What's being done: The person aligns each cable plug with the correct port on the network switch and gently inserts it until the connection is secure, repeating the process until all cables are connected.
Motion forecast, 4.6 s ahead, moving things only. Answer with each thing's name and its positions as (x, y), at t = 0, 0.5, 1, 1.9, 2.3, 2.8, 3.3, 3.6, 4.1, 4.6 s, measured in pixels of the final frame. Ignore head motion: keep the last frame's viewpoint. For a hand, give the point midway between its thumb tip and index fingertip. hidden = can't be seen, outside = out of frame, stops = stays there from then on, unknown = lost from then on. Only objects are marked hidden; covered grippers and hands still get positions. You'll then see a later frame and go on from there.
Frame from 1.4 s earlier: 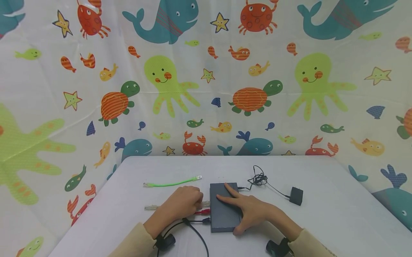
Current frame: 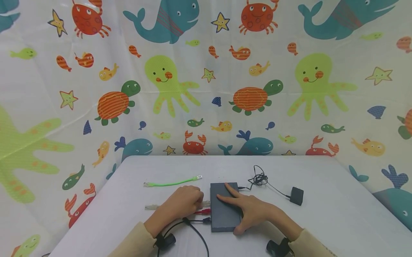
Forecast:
green ethernet cable: (173, 184) (173, 184) (173, 184) (173, 184) (173, 184) (173, 183) (173, 183) (176, 188) (177, 197) (178, 199)
left hand: (198, 205) (198, 206) (198, 206) (198, 205) (194, 199) (191, 180) (190, 181) (194, 189) (197, 199) (197, 200)

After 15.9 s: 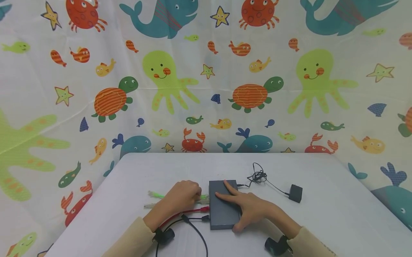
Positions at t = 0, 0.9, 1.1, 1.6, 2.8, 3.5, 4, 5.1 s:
green ethernet cable: (178, 197) (178, 197) (178, 197) (176, 192) (165, 198) stops
left hand: (196, 199) (196, 200) (196, 200) (194, 195) (182, 200) stops
right hand: (220, 213) (220, 213) (219, 213) (216, 208) (203, 217) stops

